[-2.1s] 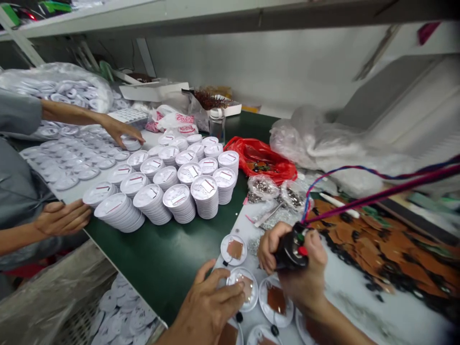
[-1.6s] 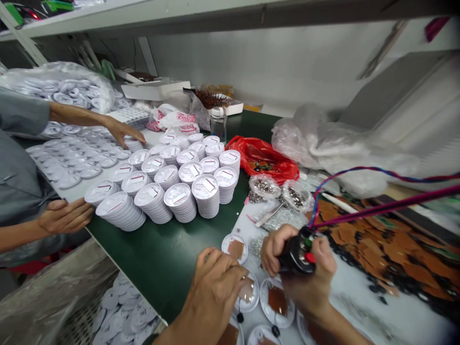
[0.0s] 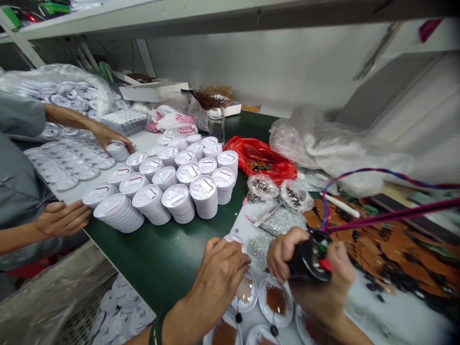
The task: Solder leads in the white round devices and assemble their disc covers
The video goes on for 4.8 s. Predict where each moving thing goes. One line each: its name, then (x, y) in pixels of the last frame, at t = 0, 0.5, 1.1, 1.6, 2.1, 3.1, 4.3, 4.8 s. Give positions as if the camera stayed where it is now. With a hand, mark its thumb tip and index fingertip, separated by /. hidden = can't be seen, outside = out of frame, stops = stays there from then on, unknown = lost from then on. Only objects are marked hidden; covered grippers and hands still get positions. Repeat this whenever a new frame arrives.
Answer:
black electric screwdriver with red button: (307, 262) (323, 263) (332, 263) (327, 275) (308, 260) (268, 220) (258, 222) (278, 222)
left hand: (247, 264)/(254, 267) (256, 273)/(262, 267) (261, 281)/(263, 283) (252, 291)/(249, 292) (245, 284)/(248, 288) (228, 262)/(242, 254) (230, 257)/(244, 254) (229, 257)/(243, 253)
right hand: (332, 238)/(288, 262) (363, 238)/(302, 265) (376, 231)/(315, 268) (373, 242)/(308, 274) (353, 232)/(286, 265) (287, 196)/(254, 223) (271, 201)/(246, 224) (295, 204)/(260, 231)

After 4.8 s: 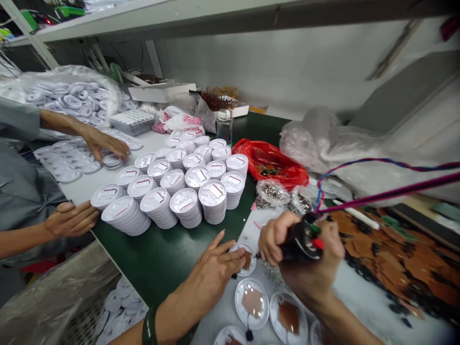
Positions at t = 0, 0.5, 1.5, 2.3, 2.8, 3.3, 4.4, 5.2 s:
black electric screwdriver with red button: (300, 241) (303, 262) (337, 260) (295, 247) (273, 245) (265, 252) (307, 262) (342, 264)
left hand: (237, 267)/(252, 264) (242, 265)/(255, 264) (258, 276)/(263, 276) (233, 267)/(252, 267) (236, 275)/(253, 267) (237, 277)/(255, 270) (237, 274)/(252, 265) (250, 271)/(253, 277)
right hand: (320, 222)/(279, 248) (324, 239)/(284, 265) (384, 229)/(317, 264) (317, 220)/(276, 250) (288, 221)/(258, 247) (280, 229)/(252, 257) (332, 242)/(288, 265) (397, 234)/(320, 263)

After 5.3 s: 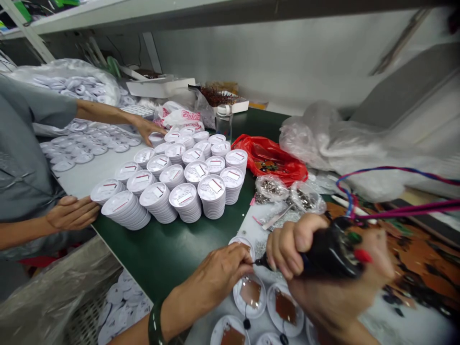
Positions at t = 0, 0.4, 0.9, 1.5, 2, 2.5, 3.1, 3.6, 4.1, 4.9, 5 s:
black electric screwdriver with red button: (328, 252) (323, 255) (315, 257) (315, 252) (277, 223) (264, 220) (261, 220) (295, 244) (336, 261) outside outside
left hand: (250, 267)/(251, 270) (250, 273)/(252, 274) (257, 280)/(254, 275) (252, 280)/(254, 282) (235, 263)/(251, 257) (237, 266)/(254, 258) (237, 265)/(256, 258) (233, 266)/(251, 260) (259, 273)/(265, 271) (246, 322)/(258, 326) (247, 330)/(256, 333)
right hand: (383, 222)/(311, 253) (365, 218)/(305, 257) (354, 219)/(301, 259) (356, 215)/(300, 256) (300, 200)/(265, 226) (280, 195)/(254, 220) (272, 198)/(248, 223) (320, 222)/(278, 247) (376, 239)/(310, 265) outside outside

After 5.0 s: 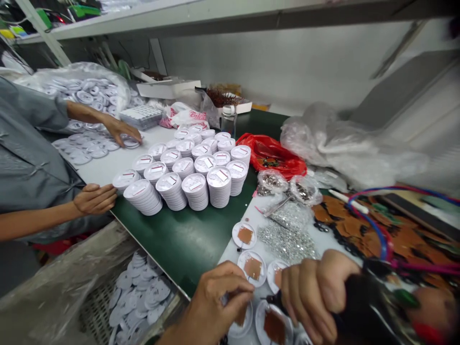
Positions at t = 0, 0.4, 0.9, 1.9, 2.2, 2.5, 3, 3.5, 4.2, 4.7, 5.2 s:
black electric screwdriver with red button: (368, 309) (350, 303) (348, 322) (287, 323) (333, 248) (326, 244) (350, 272) (329, 306) (289, 320) (320, 328) (346, 337)
left hand: (249, 292)/(258, 293) (255, 305)/(257, 306) (252, 311)/(262, 314) (240, 334)/(241, 319) (241, 336)/(241, 318) (240, 293)/(248, 290) (269, 285)/(264, 281) (254, 311)/(251, 319) (232, 330)/(242, 320) (256, 324)/(240, 330) (260, 326)/(255, 330)
right hand: (377, 291)/(342, 310) (381, 287)/(328, 302) (364, 312)/(327, 306) (327, 329)/(262, 328) (371, 230)/(317, 245) (357, 225)/(309, 241) (420, 245)/(336, 272) (371, 277)/(305, 313) (301, 293)/(268, 310) (322, 322)/(301, 328) (359, 318)/(314, 332)

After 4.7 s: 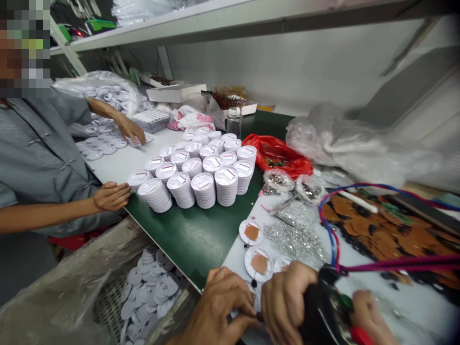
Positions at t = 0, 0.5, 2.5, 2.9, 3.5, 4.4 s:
black electric screwdriver with red button: (325, 313) (348, 317) (394, 298) (358, 253) (387, 278) (332, 282)
left hand: (264, 314)/(249, 319) (267, 316)/(262, 320) (238, 315)/(238, 317) (250, 310)/(247, 314) (293, 297)/(284, 295) (261, 313)/(258, 306)
right hand: (327, 306)/(307, 315) (360, 298)/(319, 314) (441, 295)/(348, 291) (387, 235)/(342, 246) (451, 246)/(373, 280) (371, 250)/(310, 287)

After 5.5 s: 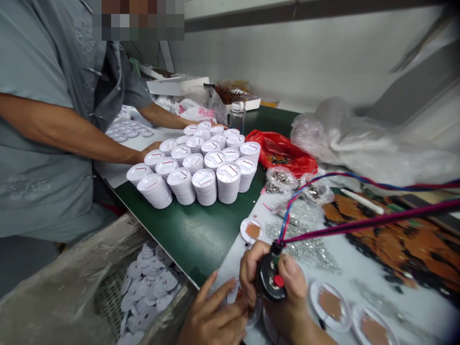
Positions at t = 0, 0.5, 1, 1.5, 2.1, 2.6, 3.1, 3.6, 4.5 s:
black electric screwdriver with red button: (271, 277) (380, 313) (405, 270) outside outside (370, 335) outside (381, 260) outside
right hand: (279, 255)/(251, 285) (441, 308)/(326, 300) (450, 254)/(375, 260) outside outside/(410, 344) (392, 314)/(333, 327) outside/(423, 287) (425, 243)/(364, 254) outside

